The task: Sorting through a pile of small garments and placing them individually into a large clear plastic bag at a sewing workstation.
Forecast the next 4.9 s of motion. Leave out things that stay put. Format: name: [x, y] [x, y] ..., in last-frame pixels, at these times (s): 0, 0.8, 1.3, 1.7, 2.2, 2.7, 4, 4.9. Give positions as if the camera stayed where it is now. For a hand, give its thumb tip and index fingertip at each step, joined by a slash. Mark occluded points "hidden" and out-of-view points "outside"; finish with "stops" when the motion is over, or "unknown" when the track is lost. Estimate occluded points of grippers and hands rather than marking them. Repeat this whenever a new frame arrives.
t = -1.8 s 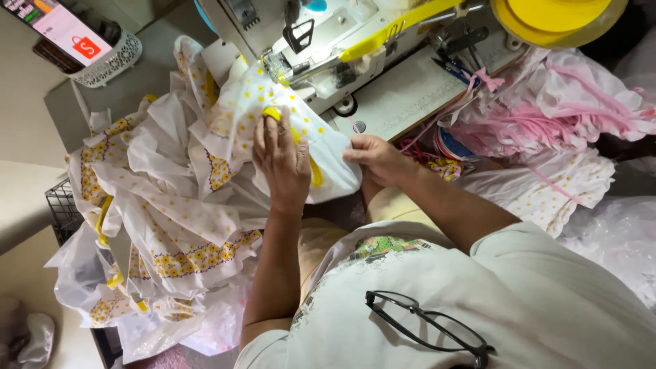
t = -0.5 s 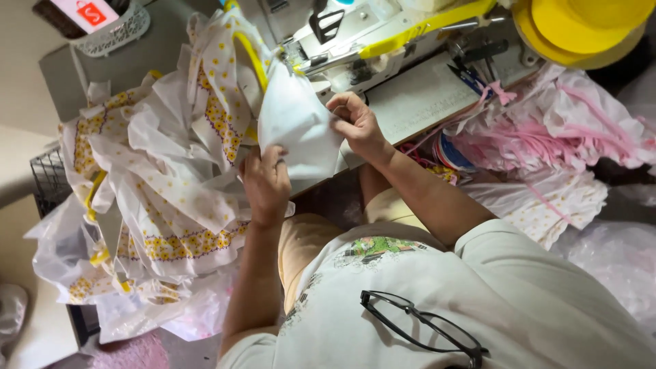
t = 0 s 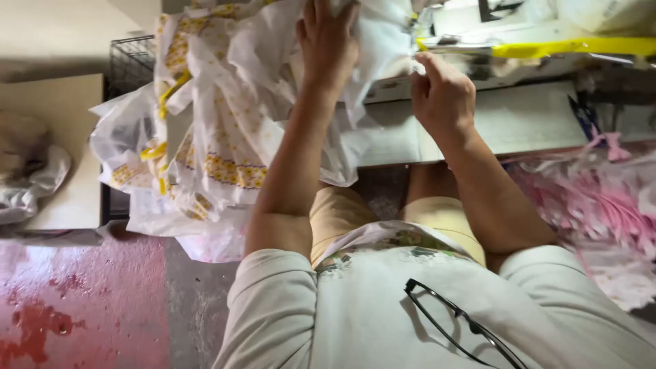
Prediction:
white garment with yellow flowers: [369, 46] [342, 59] [342, 59] [342, 59] [342, 59] [342, 59] [342, 59] hidden
white garment with yellow flowers: [256, 87] [194, 124] [309, 132] [295, 129] [294, 154] [292, 150] [367, 77] [387, 65]
left hand: [347, 32]/[354, 7] [127, 95]/[114, 85] [244, 163]/[252, 142] [249, 121]/[247, 114] [246, 169]/[251, 157] [274, 123]/[279, 123] [365, 98]/[376, 87] [382, 152]/[386, 152]
right hand: [414, 72]/[412, 59] [257, 120]/[257, 123] [451, 107]/[452, 106] [341, 126]/[339, 114] [339, 206]/[340, 206] [337, 201]/[339, 200] [426, 122]/[421, 124] [416, 111]/[415, 106]

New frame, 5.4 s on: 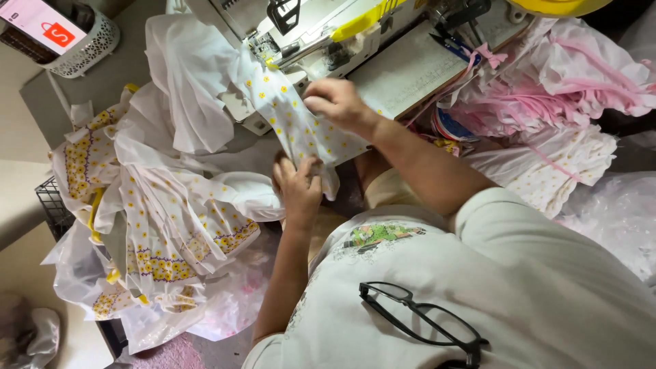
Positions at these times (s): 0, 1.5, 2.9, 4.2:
white garment with yellow flowers: [261, 113] [197, 69] [194, 178] [261, 150]
left hand: [316, 178]/[314, 165] [238, 65]/[228, 44] [294, 224]/[303, 193] [275, 119]/[280, 92]
right hand: [312, 97]/[310, 99] [284, 92]/[277, 90] [211, 142]/[197, 131] [300, 135]/[288, 109]

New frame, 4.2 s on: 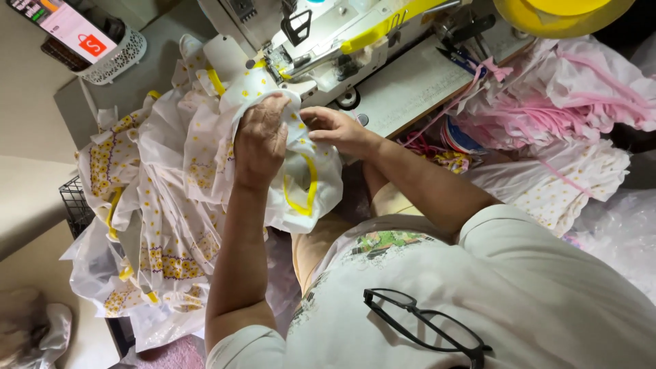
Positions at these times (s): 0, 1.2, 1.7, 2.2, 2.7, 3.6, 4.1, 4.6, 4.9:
white garment with yellow flowers: [269, 149] [274, 130] [280, 130] [260, 119] [247, 105] [167, 106] [176, 103] stops
white garment with yellow flowers: [174, 225] [174, 225] [174, 225] [174, 225] [174, 225] [189, 211] [157, 206] [193, 198] [187, 200]
left hand: [283, 119]/[289, 93] [321, 149]/[303, 116] [256, 78]/[246, 65] [314, 178]/[313, 165] [251, 142]/[257, 127] [174, 233]/[144, 228] [170, 235]/[158, 211] [208, 214]/[191, 198] [151, 231]/[136, 218]
right hand: [307, 135]/[296, 111] [354, 144]/[355, 148] [328, 143]/[332, 149] [326, 124]/[315, 102] [313, 106]/[298, 93] [211, 104]/[199, 96] [203, 178]/[204, 184] [227, 156]/[230, 150] [241, 150]/[242, 149]

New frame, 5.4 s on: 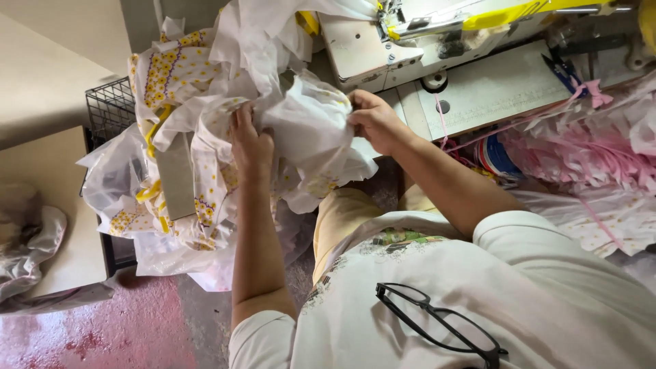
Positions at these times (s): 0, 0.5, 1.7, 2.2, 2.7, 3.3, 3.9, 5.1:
white garment with yellow flowers: [302, 133] [315, 139] [366, 113] [372, 119] [377, 110] [355, 52] [370, 87] [343, 33]
left hand: [265, 132]/[252, 106] [288, 132]/[284, 121] [355, 14]/outside [388, 77]/[392, 52] [391, 66]/[384, 33] [334, 42]/[325, 22] [355, 157]/[363, 157] [342, 39]/[337, 26]
right hand: [348, 120]/[340, 106] [353, 122]/[349, 107] [395, 113]/[386, 115] [417, 127]/[414, 132] [423, 118]/[425, 126] [403, 113]/[403, 122] [423, 132]/[419, 128] [404, 103]/[398, 107]

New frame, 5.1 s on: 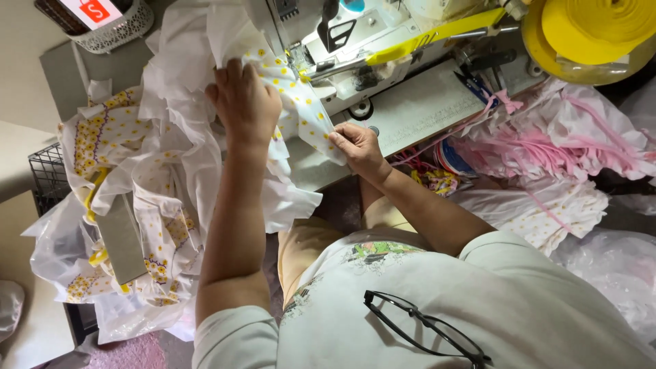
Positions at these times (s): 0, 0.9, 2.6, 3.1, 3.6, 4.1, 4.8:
white garment with yellow flowers: [256, 82] [229, 56] [252, 136] [258, 130] [261, 123] [264, 120] [263, 108]
left hand: [260, 85]/[254, 74] [257, 54]/[258, 41] [276, 132]/[264, 122] [300, 126]/[293, 97] [294, 94]/[289, 70] [325, 163]/[314, 141] [300, 119]/[285, 91]
right hand: [332, 135]/[328, 139] [313, 105]/[306, 91] [298, 170]/[301, 169] [334, 152]/[333, 157] [353, 136]/[355, 138] [345, 147]/[344, 148] [345, 144]/[345, 148]

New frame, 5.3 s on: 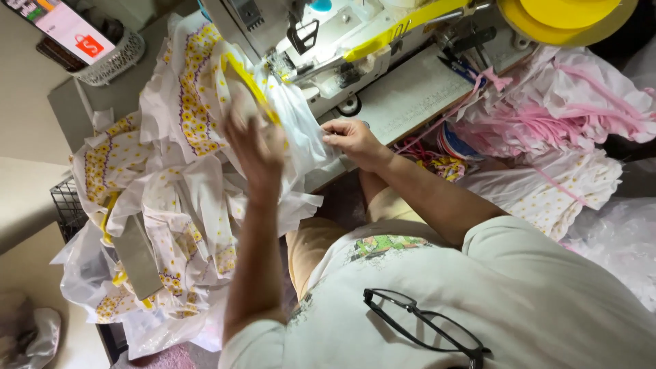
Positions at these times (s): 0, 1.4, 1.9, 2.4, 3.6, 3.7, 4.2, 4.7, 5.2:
white garment with yellow flowers: [246, 103] [217, 101] [217, 111] stops
white garment with yellow flowers: [190, 220] [182, 206] [193, 212] [175, 214] [217, 212] [212, 208] [243, 149] [259, 149] [262, 113]
left hand: [273, 127]/[267, 105] [182, 203]/[177, 192] [147, 192]/[135, 186] [134, 221]/[126, 207] [214, 185]/[214, 186] [194, 177]/[193, 177] [271, 109]/[278, 104] [294, 98]/[281, 76] [239, 136]/[230, 118]
right hand: [321, 138]/[315, 132] [224, 123]/[226, 125] [241, 210]/[231, 201] [219, 182]/[202, 154] [297, 227]/[278, 204] [298, 222]/[276, 201] [317, 153]/[322, 158] [340, 144]/[339, 152] [324, 140]/[325, 146]

